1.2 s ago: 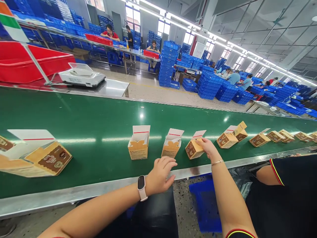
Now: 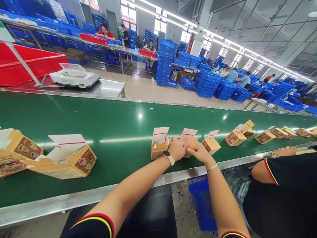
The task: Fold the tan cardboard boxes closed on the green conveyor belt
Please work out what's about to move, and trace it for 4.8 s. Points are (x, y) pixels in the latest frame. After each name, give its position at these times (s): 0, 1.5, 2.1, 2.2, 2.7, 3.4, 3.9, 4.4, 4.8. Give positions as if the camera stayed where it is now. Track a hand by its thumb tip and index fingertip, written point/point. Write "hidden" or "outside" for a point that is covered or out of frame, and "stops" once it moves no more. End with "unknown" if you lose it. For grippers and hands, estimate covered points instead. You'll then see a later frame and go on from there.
tan cardboard box: (190, 144) (250, 138) stops
tan cardboard box: (159, 146) (183, 143) (188, 145) (191, 144) (236, 137) stops
tan cardboard box: (69, 162) (69, 162) (69, 162) (69, 162) (144, 146) (155, 148) (165, 148) (171, 149) (177, 149)
left hand: (187, 144)/(187, 147) (180, 145)/(183, 142) (188, 141)/(185, 136) (188, 141)/(184, 137) (135, 161)/(131, 148) (149, 151)/(153, 140) (163, 144)/(165, 147) (173, 144)/(170, 139) (166, 160)/(166, 154)
right hand: (186, 150)/(185, 150) (179, 146)/(179, 144) (188, 141)/(192, 138) (194, 139)/(196, 138) (149, 159)/(150, 144) (152, 156)/(162, 136) (167, 144)/(163, 141) (171, 142)/(172, 138) (184, 141)/(183, 140)

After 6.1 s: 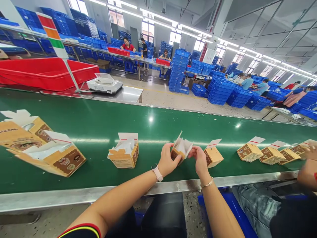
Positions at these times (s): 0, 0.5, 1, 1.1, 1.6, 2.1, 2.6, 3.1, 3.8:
tan cardboard box: (181, 149) (186, 151) (191, 148) (191, 148) (198, 148) (251, 150) stops
tan cardboard box: (124, 153) (124, 153) (124, 153) (124, 153) (124, 153) (124, 153) (177, 152) (184, 155) (227, 154)
left hand: (180, 156)/(176, 146) (190, 171)/(187, 153) (189, 149)/(190, 151) (191, 147)/(191, 152) (198, 154)/(199, 149) (190, 184)/(198, 174) (174, 158)/(177, 149) (182, 149)/(178, 142) (165, 182)/(162, 173)
right hand: (196, 146)/(189, 148) (202, 148)/(191, 144) (192, 149)/(189, 152) (194, 144)/(192, 152) (196, 146)/(201, 144) (206, 157)/(213, 153) (173, 158)/(170, 151) (187, 148)/(191, 148) (185, 161)/(192, 153)

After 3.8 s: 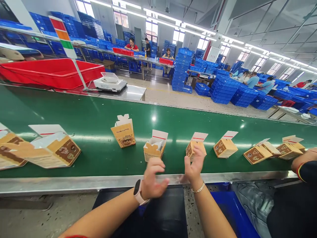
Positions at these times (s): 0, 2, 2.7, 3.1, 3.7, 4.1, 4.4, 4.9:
tan cardboard box: (155, 149) (192, 153) (223, 153) stops
tan cardboard box: (124, 133) (124, 133) (175, 148) (185, 149) (192, 146) (198, 146) (202, 148) (213, 148)
tan cardboard box: (54, 150) (54, 150) (54, 150) (54, 150) (54, 150) (54, 150) (54, 150) (171, 151)
right hand: (187, 156)/(193, 149) (193, 149)/(195, 145) (179, 153)/(191, 143) (179, 159)/(190, 147) (191, 147)/(191, 150) unknown

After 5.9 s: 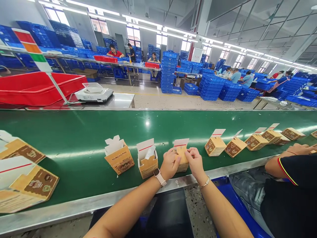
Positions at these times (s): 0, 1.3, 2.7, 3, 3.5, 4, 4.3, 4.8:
tan cardboard box: (181, 158) (199, 158) (261, 148) stops
tan cardboard box: (148, 163) (148, 163) (195, 157) (200, 157) (245, 150) stops
tan cardboard box: (119, 157) (119, 157) (119, 157) (119, 157) (119, 157) (190, 152) (195, 152) (199, 154)
left hand: (179, 157)/(179, 161) (161, 185)/(162, 189) (193, 158)/(193, 157) (197, 154)/(192, 149) (199, 165)/(193, 157) (184, 159)/(185, 146) (189, 154)/(193, 154) (196, 149)/(193, 144)
right hand: (186, 151)/(189, 160) (196, 162)/(201, 153) unknown

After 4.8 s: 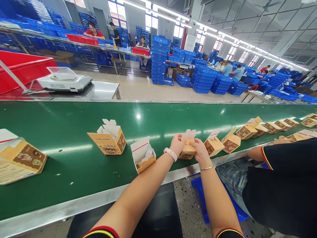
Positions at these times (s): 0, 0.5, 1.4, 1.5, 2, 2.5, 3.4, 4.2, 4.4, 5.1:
tan cardboard box: (187, 147) (196, 144) (207, 142) (208, 141) (210, 143) (214, 144) (235, 137) stops
tan cardboard box: (144, 158) (144, 158) (144, 158) (144, 158) (144, 158) (144, 158) (198, 148) (208, 149) (214, 146) (259, 130)
tan cardboard box: (110, 139) (110, 139) (110, 139) (110, 139) (110, 139) (110, 139) (110, 139) (110, 139) (110, 139) (198, 141)
left hand: (186, 141)/(184, 136) (195, 159)/(191, 154) (204, 149)/(205, 141) (204, 147)/(205, 143) (207, 140)/(201, 136) (209, 140)/(207, 138) (194, 159)/(196, 148) (207, 147)/(205, 140) (204, 143)/(200, 138) (181, 132)/(181, 124)
right hand: (188, 142)/(193, 140) (205, 142)/(202, 138) (215, 141)/(208, 142) (217, 142)/(209, 142) (210, 138)/(212, 141) (212, 141)/(214, 141) (202, 156)/(198, 145) (207, 145)/(211, 144) (222, 147)/(223, 148) (212, 143)/(208, 138)

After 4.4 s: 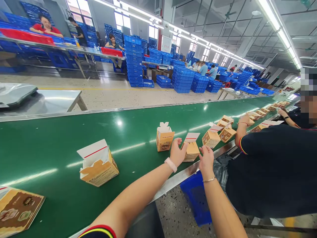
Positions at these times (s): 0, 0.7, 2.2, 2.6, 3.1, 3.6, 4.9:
tan cardboard box: (191, 150) (228, 129) (228, 129) (228, 129) (228, 129) (228, 129) hidden
tan cardboard box: (165, 138) (171, 152) (213, 138) (213, 138) (213, 138) (213, 138) hidden
tan cardboard box: (99, 167) (99, 167) (183, 156) (187, 155) (189, 156) (195, 149) (216, 138)
tan cardboard box: (19, 209) (19, 209) (19, 209) (19, 209) (19, 209) (19, 209) (194, 149)
left hand: (185, 145)/(181, 141) (160, 139)/(160, 129) (167, 152)/(166, 144) (183, 156)/(186, 149) (190, 150)/(186, 145) (184, 152)/(175, 145) (188, 142)/(185, 137)
right hand: (203, 146)/(204, 147) (192, 144)/(188, 140) (197, 145)/(191, 147) (186, 160)/(182, 153) (191, 150)/(196, 148) (185, 155)/(191, 151) (193, 141)/(196, 141)

